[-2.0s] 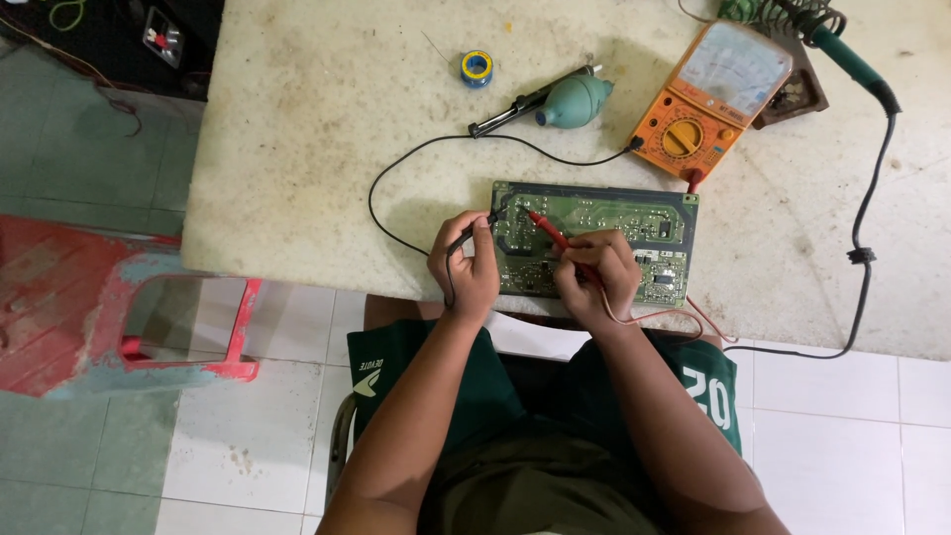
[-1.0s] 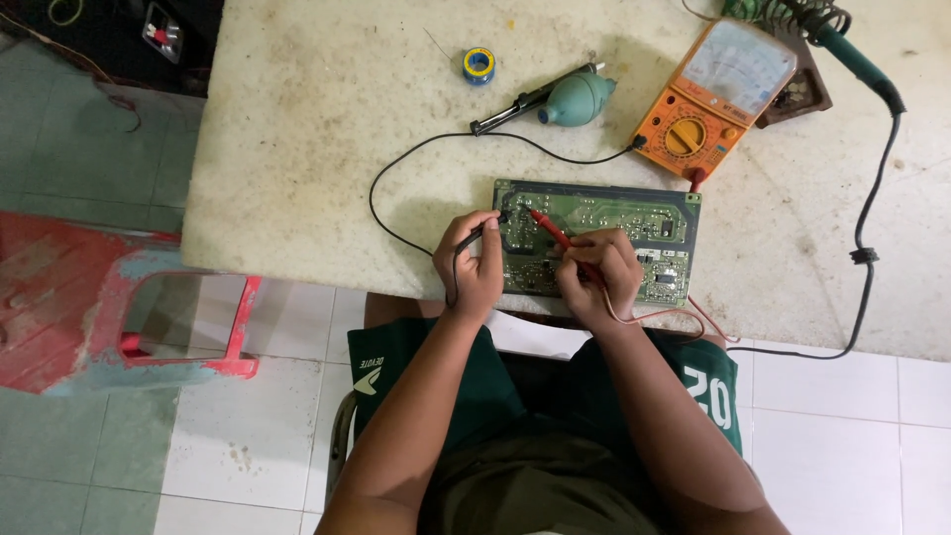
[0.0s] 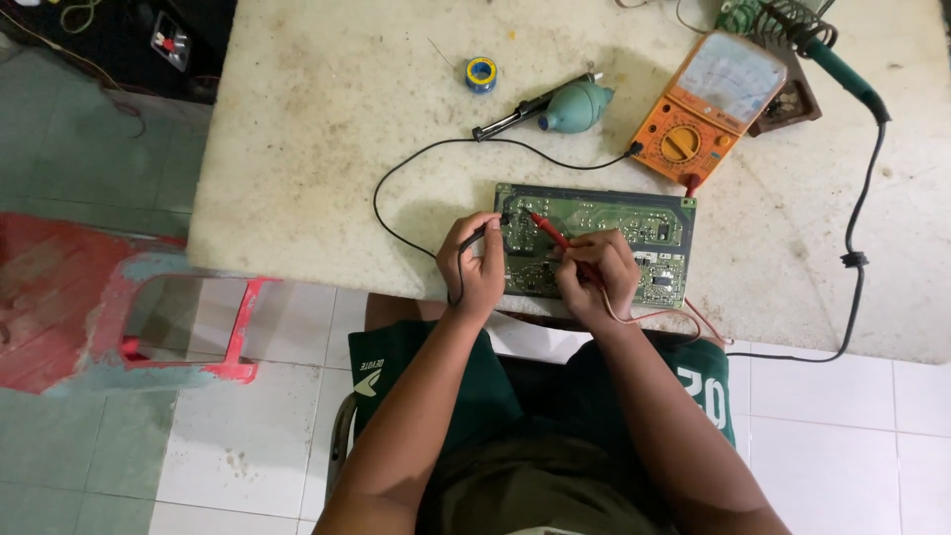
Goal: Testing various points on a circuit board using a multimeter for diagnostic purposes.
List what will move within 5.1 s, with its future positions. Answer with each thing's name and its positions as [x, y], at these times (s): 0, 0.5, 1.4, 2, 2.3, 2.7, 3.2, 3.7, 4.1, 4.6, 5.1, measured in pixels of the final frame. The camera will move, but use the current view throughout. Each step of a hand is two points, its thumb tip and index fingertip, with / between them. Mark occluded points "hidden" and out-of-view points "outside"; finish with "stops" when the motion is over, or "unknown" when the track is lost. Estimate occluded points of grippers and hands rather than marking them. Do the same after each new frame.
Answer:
red multimeter probe: [562, 241] [581, 249] [584, 247] [583, 248] [583, 248] [574, 245] [571, 244] [572, 244] [572, 243] [572, 244] [584, 261]
right hand: [570, 252]/[569, 257] [587, 254]/[582, 258] [594, 258]/[589, 260] [596, 257]/[591, 261] [595, 257]/[590, 262] [584, 255]/[579, 259] [580, 251]/[577, 257] [580, 252]/[577, 256] [579, 252]/[576, 256] [579, 250]/[577, 256] [597, 266]/[595, 273]

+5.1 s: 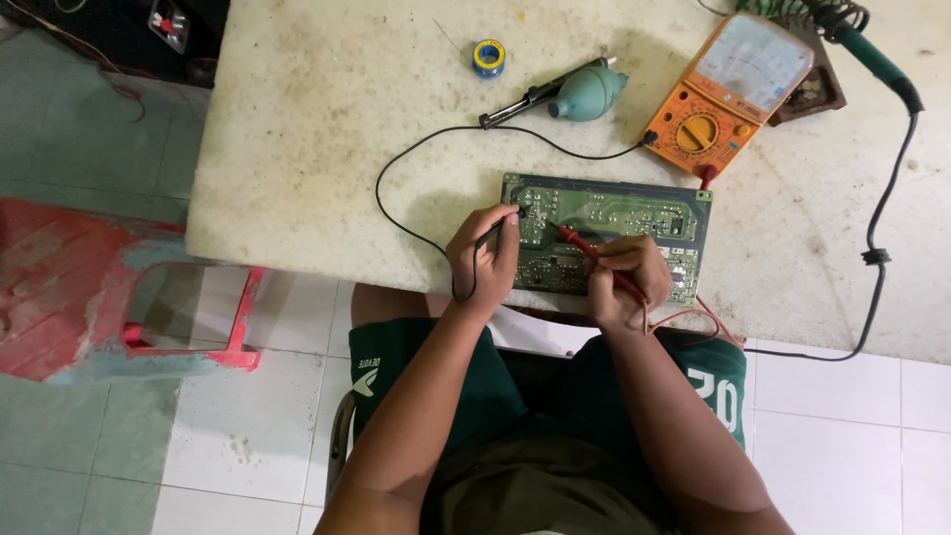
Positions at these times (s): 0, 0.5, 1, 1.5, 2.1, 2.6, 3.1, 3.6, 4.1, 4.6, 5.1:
black multimeter probe: [501, 223] [503, 223] [497, 229] [499, 226] [497, 227] [486, 236] stops
left hand: [511, 214]/[518, 207] [512, 213]/[519, 207] [504, 214]/[515, 210] [505, 213]/[515, 209] [504, 213]/[515, 211] [491, 218]/[501, 222] stops

